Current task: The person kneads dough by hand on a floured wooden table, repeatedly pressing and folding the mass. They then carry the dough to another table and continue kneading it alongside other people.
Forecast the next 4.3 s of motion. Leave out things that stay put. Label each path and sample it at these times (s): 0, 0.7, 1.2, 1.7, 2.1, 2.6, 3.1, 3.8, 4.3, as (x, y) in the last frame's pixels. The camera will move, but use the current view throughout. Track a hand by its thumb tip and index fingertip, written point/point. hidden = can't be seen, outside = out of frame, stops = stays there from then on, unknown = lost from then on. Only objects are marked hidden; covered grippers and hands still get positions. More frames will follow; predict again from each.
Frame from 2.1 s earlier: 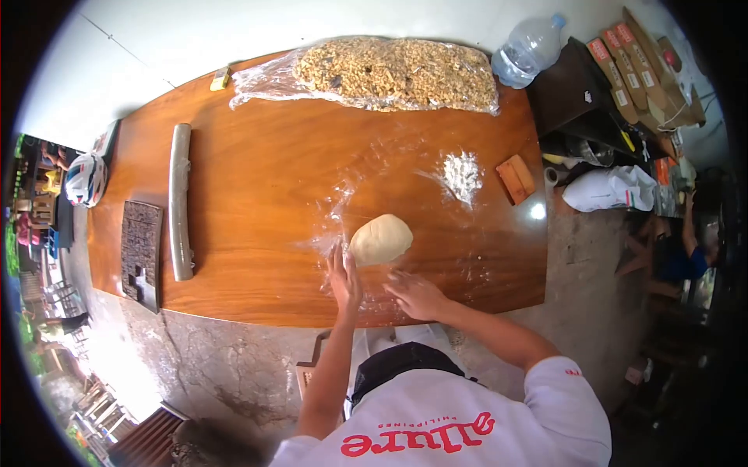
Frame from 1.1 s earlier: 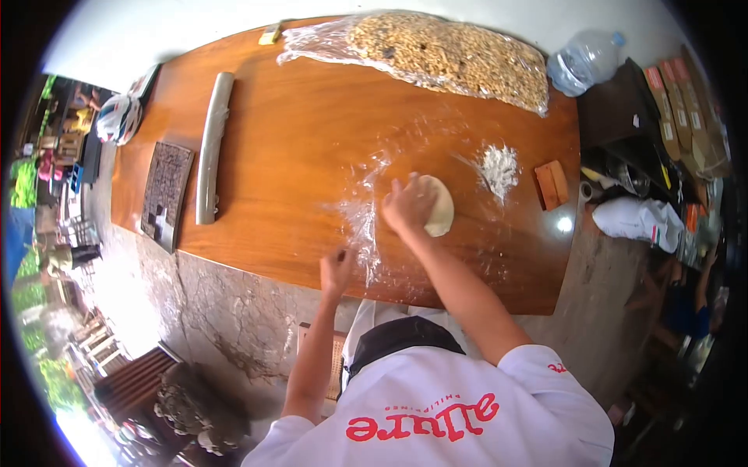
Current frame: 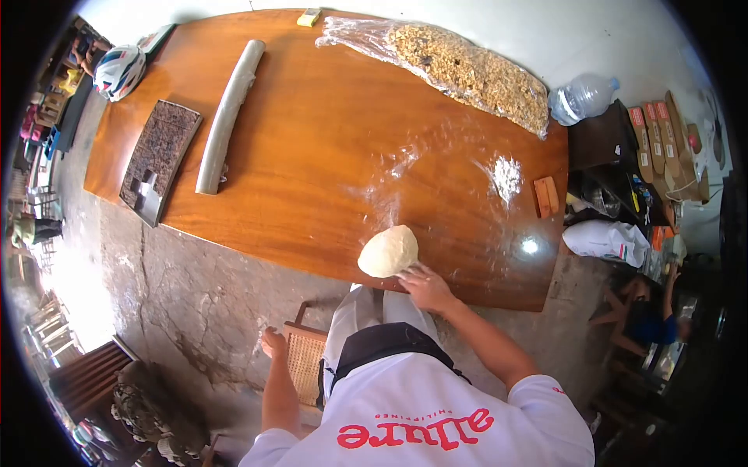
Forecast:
ball of pale dough: (388, 251) (432, 269) (461, 258) (481, 195) (469, 197) (436, 214) (439, 224) (476, 209) (451, 220)
left hand: (279, 331)/(276, 328) (269, 302)/(271, 296) (269, 313)/(265, 316) (278, 326)/(276, 324) (290, 322)/(291, 317) (300, 305)/(299, 299) (317, 322)/(311, 315) (404, 266)/(400, 259) (462, 223)/(466, 198)
right hand: (409, 286)/(398, 273) (456, 284)/(443, 277) (456, 276)/(472, 258) (458, 140)/(462, 129) (484, 176)/(498, 180) (437, 252)/(434, 242) (423, 252)/(418, 237) (494, 188)/(495, 188) (454, 257)/(451, 247)

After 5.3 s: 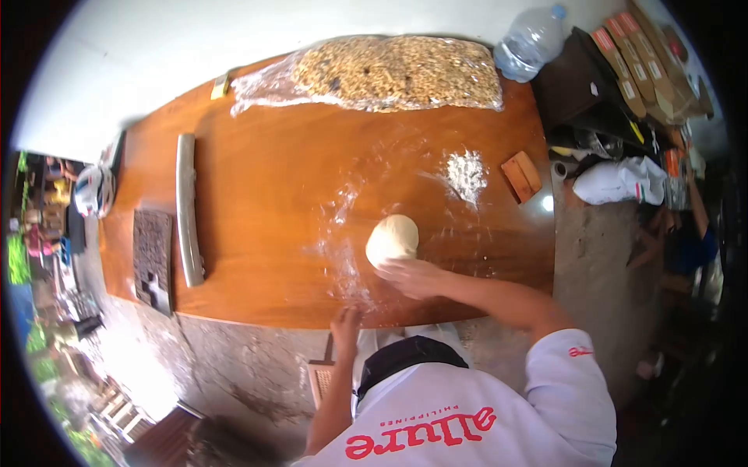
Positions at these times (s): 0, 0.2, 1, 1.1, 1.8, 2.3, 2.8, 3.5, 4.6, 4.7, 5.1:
ball of pale dough: (393, 242) (415, 261) (418, 220) (406, 211) (413, 235) (360, 227) (423, 246) (405, 241) (416, 202) (415, 221) (431, 267)
left hand: (353, 306)/(357, 302) (328, 306)/(334, 304) (361, 290)/(361, 286) (363, 275)/(360, 270) (441, 249)/(435, 238) (333, 231)/(330, 226) (444, 266)/(447, 258) (395, 273)/(390, 260) (391, 167)/(383, 149) (386, 202)/(377, 183) (391, 286)/(385, 268)
right hand: (399, 277)/(386, 266) (446, 230)/(447, 230) (404, 223)/(408, 221) (380, 237)/(383, 228) (434, 221)/(411, 241) (375, 250)/(369, 235) (468, 279)/(464, 278) (396, 208)/(401, 194) (396, 172)/(401, 150) (385, 206)/(386, 182) (436, 246)/(438, 236)

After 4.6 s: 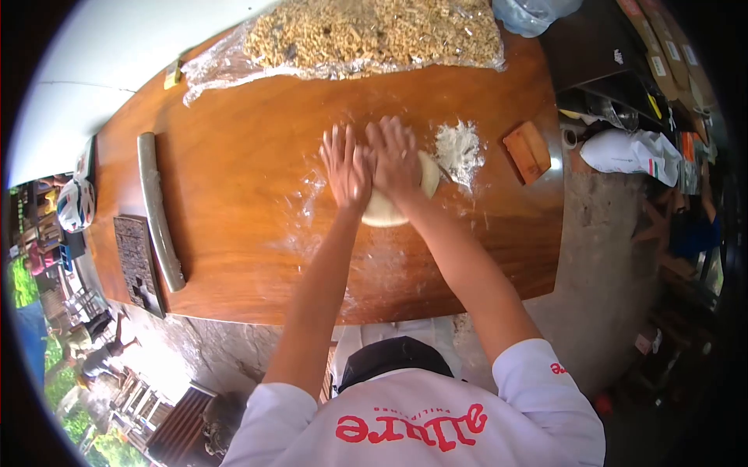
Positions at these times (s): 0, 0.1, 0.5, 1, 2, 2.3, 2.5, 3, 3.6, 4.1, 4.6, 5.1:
ball of pale dough: (395, 189) (395, 213) (414, 267) (382, 285) (409, 292) (409, 290) (395, 281) (393, 231) (375, 247) (392, 256) (395, 187) (381, 230)
left hand: (360, 151)/(349, 128) (355, 196)/(345, 171) (368, 291)/(361, 269) (370, 293)/(357, 267) (412, 314)/(404, 277) (408, 303)/(400, 269) (405, 290)/(389, 256) (378, 297)/(377, 281) (355, 239)/(346, 226) (395, 271)/(395, 254) (363, 173)/(360, 156) (359, 216)/(355, 198)
right hand: (368, 155)/(374, 126) (357, 197)/(357, 168) (421, 243)/(423, 231) (388, 295)/(377, 284) (443, 187)/(443, 182) (418, 234)/(421, 216) (428, 250)/(430, 238) (379, 187)/(400, 167) (388, 245)/(390, 232) (397, 257)/(404, 236) (414, 130)/(410, 122) (363, 252)/(362, 240)

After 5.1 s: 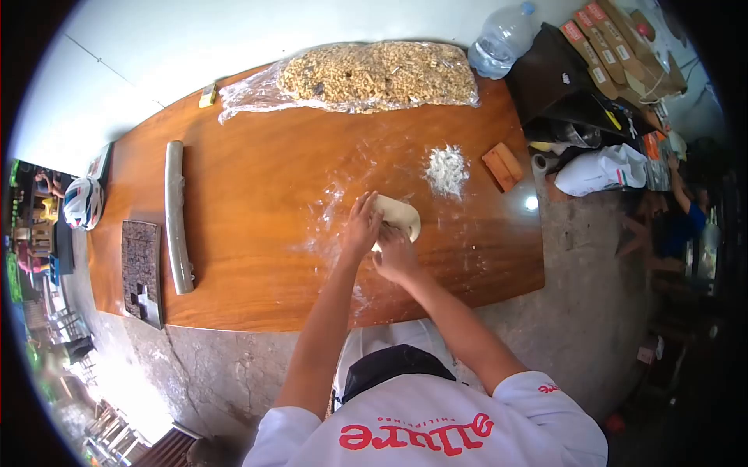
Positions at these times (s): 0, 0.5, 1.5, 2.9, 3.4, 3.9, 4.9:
ball of pale dough: (394, 222) (401, 258) (402, 200) (387, 178) (393, 188) (393, 193) (387, 221)
left hand: (377, 207)/(373, 196) (386, 256)/(384, 240) (397, 216)/(381, 201) (378, 148)/(371, 134) (390, 177)/(382, 163) (389, 183)/(380, 167) (342, 224)/(342, 218)
right hand: (378, 243)/(376, 234) (391, 270)/(396, 251) (422, 155)/(421, 147) (390, 131)/(393, 118) (394, 264)/(387, 248) (391, 269)/(390, 259) (380, 219)/(382, 200)

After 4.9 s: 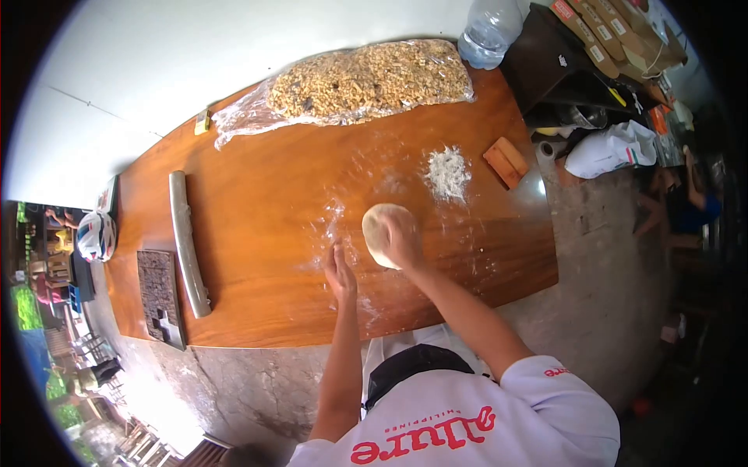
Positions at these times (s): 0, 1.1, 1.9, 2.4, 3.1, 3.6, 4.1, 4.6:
ball of pale dough: (388, 235) (391, 206) (406, 264) (403, 242) (392, 229) (404, 280) (394, 211) (396, 220)
left hand: (343, 243)/(343, 235) (363, 182)/(354, 170) (392, 250)/(390, 245) (381, 222)/(376, 205) (365, 238)/(366, 234) (401, 282)/(398, 266) (365, 176)/(359, 164) (375, 241)/(377, 233)
right hand: (381, 233)/(381, 214) (372, 169)/(373, 156) (409, 289)/(405, 274) (392, 227)/(394, 205) (395, 218)/(391, 204) (406, 283)/(409, 261) (386, 174)/(386, 157) (392, 187)/(390, 179)

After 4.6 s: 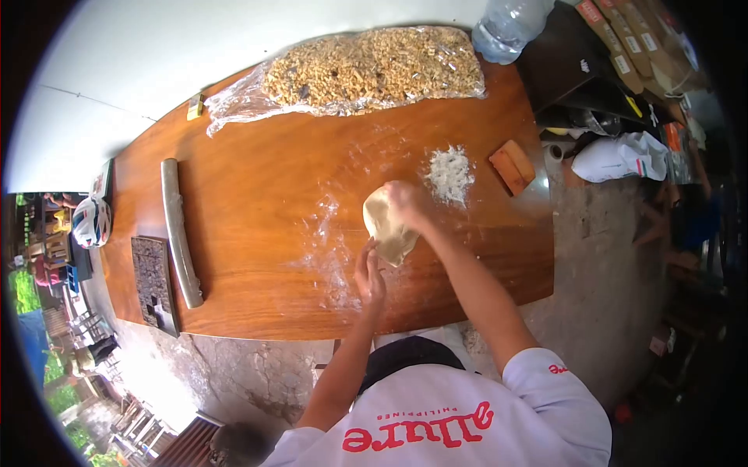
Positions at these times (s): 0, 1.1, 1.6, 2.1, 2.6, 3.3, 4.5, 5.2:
ball of pale dough: (390, 224) (392, 214) (400, 218) (396, 270) (391, 264) (390, 222) (372, 238) (385, 222)
left hand: (367, 247)/(370, 237) (364, 176)/(360, 162) (391, 247)/(381, 230) (386, 250)/(386, 242) (378, 250)/(381, 228) (382, 238)/(375, 225) (308, 364)/(308, 355) (321, 387)/(322, 380)
right hand: (389, 190)/(387, 179) (391, 170)/(395, 152) (414, 177)/(412, 169) (400, 282)/(401, 262) (388, 249)/(393, 228) (391, 192)/(395, 178) (365, 230)/(368, 212) (382, 220)/(383, 187)

